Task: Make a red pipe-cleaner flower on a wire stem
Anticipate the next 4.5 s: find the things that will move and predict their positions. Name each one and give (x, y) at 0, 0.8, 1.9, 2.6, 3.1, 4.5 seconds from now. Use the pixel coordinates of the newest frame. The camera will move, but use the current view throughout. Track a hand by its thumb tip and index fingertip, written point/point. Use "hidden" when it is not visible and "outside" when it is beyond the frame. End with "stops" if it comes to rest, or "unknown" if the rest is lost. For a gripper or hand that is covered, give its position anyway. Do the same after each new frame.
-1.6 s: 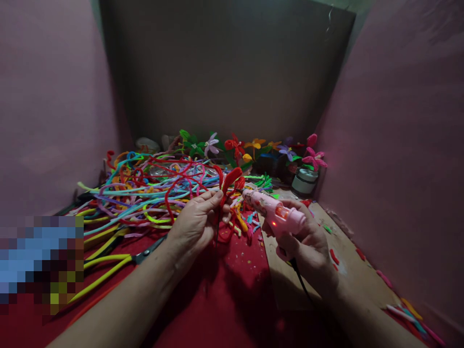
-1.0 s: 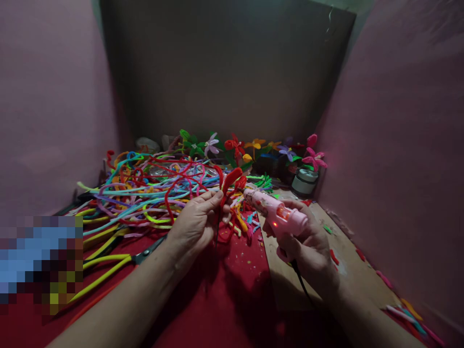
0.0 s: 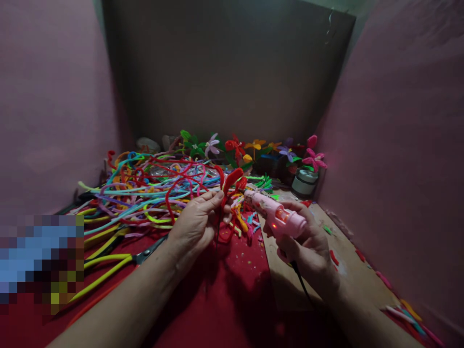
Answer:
red pipe-cleaner flower on wire stem: (228, 186) (225, 183) (244, 191) (252, 196) (252, 196) (245, 191)
pink hot glue gun: (281, 216) (283, 219) (366, 271) stops
left hand: (227, 196)/(227, 196) (223, 194)/(225, 191) (239, 204)/(245, 201) (249, 209)/(253, 210) (249, 210)/(248, 213) (249, 217)/(248, 223)
right hand: (277, 235)/(279, 208) (281, 242)/(285, 210) (290, 235)/(280, 226) (256, 212)/(257, 213) (253, 214)/(254, 212) (247, 203)/(247, 202)

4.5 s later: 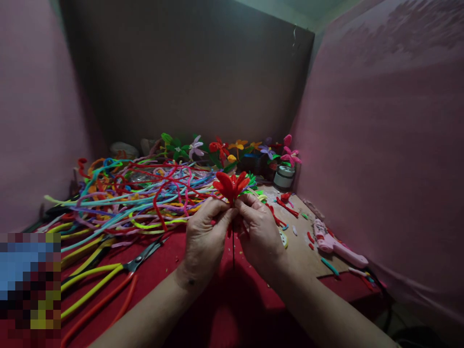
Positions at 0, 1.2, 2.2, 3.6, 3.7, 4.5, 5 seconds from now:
red pipe-cleaner flower on wire stem: (232, 189) (229, 189) (236, 193) (245, 187) (246, 187) (253, 186) (263, 195)
left hand: (237, 211)/(237, 216) (225, 201)/(224, 192) (244, 209)/(239, 203) (240, 211)/(248, 206) (241, 206)/(248, 202) (251, 201)/(252, 204) (258, 199)/(260, 163)
right hand: (235, 198)/(235, 198) (237, 202)/(225, 195) (246, 207)/(247, 197) (251, 198)/(254, 199) (252, 197)/(254, 198) (257, 198)/(259, 201) (267, 204)/(266, 208)

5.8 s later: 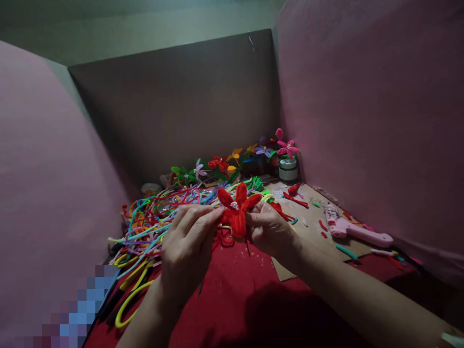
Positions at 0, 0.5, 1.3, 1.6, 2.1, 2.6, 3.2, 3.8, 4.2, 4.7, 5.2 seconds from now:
red pipe-cleaner flower on wire stem: (236, 207) (228, 200) (220, 202) (222, 202) (211, 201) (197, 197) (216, 209) (219, 211) (216, 210) stops
yellow-green floral tape roll: (289, 232) (289, 232) (289, 232) (289, 232) (289, 232) (289, 232) (279, 238) (243, 229) (236, 238) hidden hidden
left hand: (215, 225)/(228, 213) (232, 216)/(232, 207) (229, 213)/(226, 211) (231, 216)/(230, 220) (224, 211)/(224, 209) (203, 204)/(202, 207) (224, 217)/(225, 216) stops
right hand: (243, 214)/(243, 218) (235, 210)/(240, 206) (232, 213)/(234, 212) (231, 220)/(234, 218) (226, 220)/(224, 215) (276, 221)/(273, 225) (286, 247)/(278, 235) (248, 237)/(241, 224) (229, 233)/(225, 220) (231, 226)/(228, 221) (235, 224)/(238, 226)

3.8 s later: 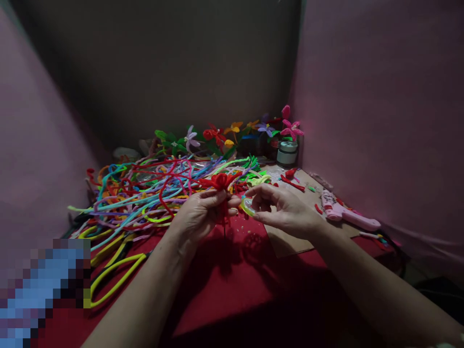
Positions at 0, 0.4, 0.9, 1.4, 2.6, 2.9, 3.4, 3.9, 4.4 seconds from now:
red pipe-cleaner flower on wire stem: (219, 184) (216, 182) (211, 181) (214, 182) (236, 188) (237, 186) (233, 187) (237, 185) (240, 183)
yellow-green floral tape roll: (249, 205) (240, 214) hidden hidden hidden hidden (252, 212) stops
left hand: (225, 194)/(229, 194) (224, 191)/(228, 192) (221, 190)/(223, 189) (222, 193)/(226, 191) (239, 199)/(235, 204) (240, 199)/(239, 201) (235, 196)/(235, 200) (236, 195)/(231, 202) (238, 199)/(233, 189)
right hand: (253, 214)/(245, 199) (232, 208)/(226, 195) (231, 202)/(228, 196) (236, 199)/(240, 202) (233, 197)/(240, 200) (240, 195)/(232, 197) (235, 199)/(237, 201) (235, 197)/(234, 196) (239, 191)/(238, 186)

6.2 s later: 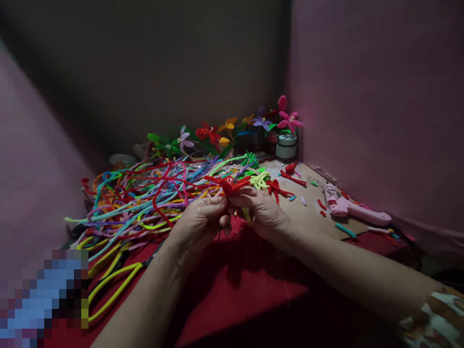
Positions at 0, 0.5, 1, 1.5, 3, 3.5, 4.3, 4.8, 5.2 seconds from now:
left hand: (232, 202)/(233, 206) (231, 203)/(229, 197) (228, 198)/(233, 201) (235, 197)/(235, 209) (225, 198)/(229, 195) (232, 197)/(234, 209) (227, 199)/(232, 204) (235, 197)/(232, 204) (238, 199)/(237, 202)
right hand: (232, 199)/(232, 199) (233, 193)/(234, 188) (231, 197)/(233, 195) (235, 200)/(235, 196) (231, 196)/(228, 188) (236, 198)/(233, 193) (233, 197)/(229, 192) (236, 199)/(235, 197) (237, 197)/(237, 191)

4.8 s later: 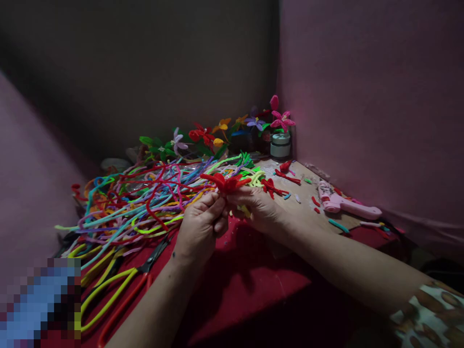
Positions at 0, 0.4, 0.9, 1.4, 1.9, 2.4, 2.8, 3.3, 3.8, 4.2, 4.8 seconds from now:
red pipe-cleaner flower on wire stem: (225, 184) (229, 183) (228, 183) (232, 182) (227, 192) (225, 196) (228, 191) (234, 189) (234, 213) (236, 228) (228, 218)
left hand: (228, 198)/(226, 204) (231, 200)/(231, 202) (228, 200)/(230, 205) (231, 198)/(230, 205) (217, 191)/(222, 195) (226, 204)/(226, 224) (224, 201)/(222, 218) (230, 219)/(244, 210) (248, 192)/(245, 199) (255, 203)/(248, 214) (230, 192)/(228, 194)
right hand: (229, 200)/(229, 197) (231, 198)/(231, 192) (229, 200)/(224, 199) (234, 190)/(224, 203) (231, 201)/(223, 197) (232, 203)/(223, 198) (234, 198)/(227, 197) (232, 200)/(233, 201) (231, 212)/(228, 218) (236, 227)/(242, 231) (233, 228)/(232, 227)

